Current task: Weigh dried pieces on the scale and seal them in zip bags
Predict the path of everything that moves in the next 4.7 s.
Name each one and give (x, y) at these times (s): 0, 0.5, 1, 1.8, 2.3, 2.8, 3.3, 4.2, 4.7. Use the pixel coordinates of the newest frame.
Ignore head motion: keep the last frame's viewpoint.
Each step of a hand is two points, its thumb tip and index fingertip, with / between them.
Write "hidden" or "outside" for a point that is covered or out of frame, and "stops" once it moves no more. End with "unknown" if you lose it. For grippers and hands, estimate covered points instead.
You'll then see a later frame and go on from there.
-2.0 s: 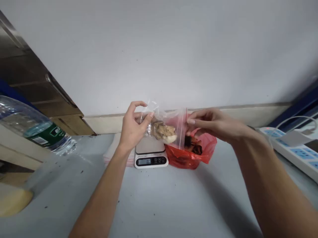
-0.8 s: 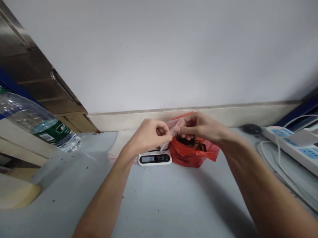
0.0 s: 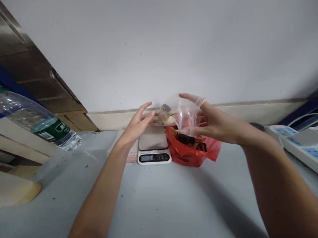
clear zip bag with red seal: (178, 114) (181, 115) (198, 110) (167, 112) (116, 127) (122, 146) (124, 150) (125, 152) (125, 152)
bunch of tan dried slices: (166, 115) (174, 116) (185, 128) hidden hidden (183, 132) (183, 132) (183, 132) hidden
pale round dried slice: (170, 121) hidden hidden hidden (186, 131) (186, 131) (186, 131) (186, 131) hidden
left hand: (154, 111)/(153, 104) (172, 107)/(168, 106) (184, 98)/(187, 95) (152, 96)/(151, 105) (109, 119)/(104, 131) (127, 142)/(130, 136) (133, 147)/(135, 133) (150, 135)/(153, 133) (141, 142)/(139, 143)
right hand: (181, 129)/(176, 97) (213, 134)/(218, 144) (203, 124)/(205, 130) (181, 119)/(187, 117) (131, 123)/(128, 128) (129, 158)/(125, 161) (134, 155)/(130, 159) (196, 126)/(195, 132) (165, 131)/(178, 137)

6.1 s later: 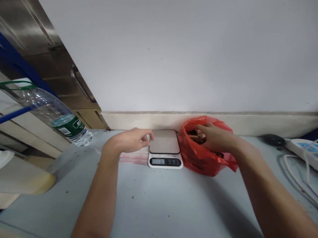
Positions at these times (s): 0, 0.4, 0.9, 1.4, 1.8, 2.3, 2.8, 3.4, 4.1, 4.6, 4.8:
clear zip bag with red seal: (136, 152) (136, 152) (136, 152) (136, 152) (136, 152) (136, 152) (136, 152) (136, 152) (136, 152) (136, 152) (146, 126)
bunch of tan dried slices: (195, 134) (196, 135) (198, 133) (208, 127) (164, 132) (165, 137) stops
pale round dried slice: hidden hidden hidden hidden hidden hidden (196, 123) (174, 133) (160, 145) stops
left hand: (149, 141)/(151, 143) (146, 145)/(148, 148) (146, 142)/(149, 142) (146, 142)/(150, 141) (144, 141)/(148, 138) (146, 143)/(150, 139) (141, 142)/(145, 138) (130, 147)/(140, 148) (126, 145)/(138, 144) (126, 140)/(138, 138) (134, 129)/(141, 126)
right hand: (192, 145)/(191, 137) (194, 145)/(192, 137) (201, 142)/(203, 146) (209, 132)/(211, 131) (167, 134)/(166, 135) (172, 140)/(167, 139) (195, 126)/(186, 118) (176, 136)/(168, 133) (163, 144)/(160, 140) (170, 134)/(165, 140) (166, 131)/(158, 125)

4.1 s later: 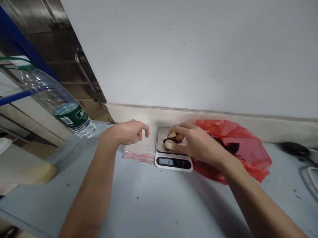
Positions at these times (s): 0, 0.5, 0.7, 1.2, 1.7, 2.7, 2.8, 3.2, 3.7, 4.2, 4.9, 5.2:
clear zip bag with red seal: (142, 145) (142, 145) (156, 122) (169, 134) (155, 130) (149, 137) (149, 137) (149, 137) (145, 134) (150, 137) (156, 136) (159, 135)
bunch of tan dried slices: (174, 136) (174, 136) (174, 136) (174, 136) (174, 136) (174, 136) (174, 136) (174, 136) (172, 131) (174, 136) (178, 130) (174, 130)
pale round dried slice: (169, 144) (169, 145) (169, 145) (169, 145) (169, 145) (169, 145) (169, 145) (169, 145) (167, 144) (172, 140) (180, 134) (175, 135)
thin brown dried slice: (179, 138) (179, 138) (179, 138) (179, 138) (179, 138) (196, 119) (201, 119) (224, 135) hidden hidden hidden hidden
left hand: (132, 141)/(144, 141) (133, 136)/(145, 134) (142, 125)/(149, 122) (173, 135)/(173, 116) (158, 148)/(160, 110) (148, 150)/(153, 124) (148, 150)/(153, 124) (149, 150)/(153, 124) (145, 148)/(147, 120) (149, 152)/(153, 129) (164, 152)/(158, 129) (170, 154)/(163, 127)
right hand: (173, 143)/(169, 139) (183, 133)/(176, 139) (179, 129)/(169, 123) (174, 130)/(174, 137) (176, 125)/(179, 123) (200, 117)/(197, 119) (204, 116)/(202, 117) (223, 124)/(219, 126) (168, 144)/(163, 125) (174, 144)/(168, 139) (179, 137)/(172, 130) (175, 138)/(166, 131)

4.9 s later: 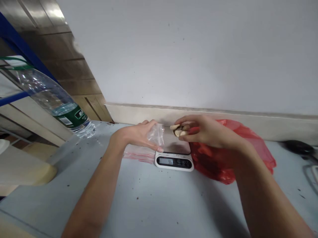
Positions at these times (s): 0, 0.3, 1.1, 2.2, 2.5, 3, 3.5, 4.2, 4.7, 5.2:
clear zip bag with red seal: (156, 136) (159, 135) (167, 128) (174, 127) (174, 132) (176, 133) (175, 130) (177, 129) (203, 127) (270, 171)
bunch of tan dried slices: (178, 129) (174, 129) (169, 116) (170, 135) (171, 137) (175, 137) (169, 139) (170, 137) (194, 138) hidden
pale round dried slice: (180, 133) (174, 134) (173, 126) (166, 135) (167, 136) (171, 137) (167, 140) (167, 136) (186, 139) hidden
left hand: (164, 152)/(158, 129) (170, 154)/(163, 127) (173, 153)/(177, 112) (170, 110)/(166, 113) (182, 113)/(173, 120) (174, 117)/(174, 122) (163, 113)/(163, 120) (163, 114)/(163, 120) (205, 113)/(210, 109) (224, 155)/(227, 155)
right hand: (179, 137)/(172, 130) (175, 138)/(165, 130) (184, 123)/(181, 119) (188, 109)/(192, 113) (175, 116)/(176, 120) (181, 117)/(176, 122) (187, 115)/(187, 119) (198, 116)/(207, 121) (208, 130)/(210, 136) (262, 168)/(245, 147)

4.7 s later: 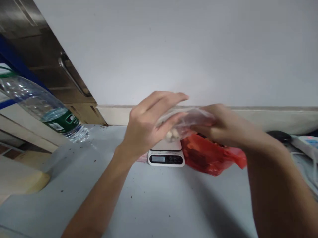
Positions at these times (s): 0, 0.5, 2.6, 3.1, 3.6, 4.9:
clear zip bag with red seal: (188, 124) (257, 161) (251, 170) stops
left hand: (183, 111)/(188, 107) (208, 149)/(211, 149) (159, 112)/(160, 114) (173, 123)/(172, 125) (164, 156)/(166, 123) (146, 144)/(149, 125)
right hand: (190, 126)/(193, 132) (247, 159)/(231, 140) (204, 141)/(195, 135) (203, 142)/(201, 145) unknown

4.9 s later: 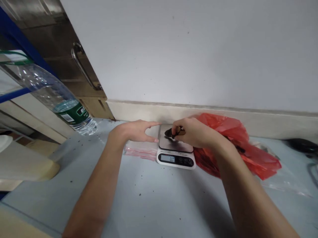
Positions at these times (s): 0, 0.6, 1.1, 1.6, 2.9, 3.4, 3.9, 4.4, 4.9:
small dark dried piece: hidden hidden hidden hidden hidden (224, 132) (217, 121) (175, 134) hidden
clear zip bag with red seal: (143, 145) (143, 145) (143, 145) (143, 145) (143, 145) (143, 145) (143, 145) (143, 145) (157, 124)
left hand: (156, 141)/(159, 123) (158, 143)/(162, 123) (142, 150)/(148, 142) (140, 139)/(147, 139) (141, 138)/(149, 142) (140, 137)/(149, 141) (140, 138)/(150, 140) (138, 138)/(151, 139) (156, 120)/(161, 113)
right hand: (179, 136)/(172, 138) (184, 135)/(176, 133) (191, 131)/(182, 129) (224, 139)/(215, 140) (216, 139)/(204, 135) (225, 140)/(213, 139) (214, 119)/(213, 123) (184, 132)/(176, 134) (167, 129)/(165, 137)

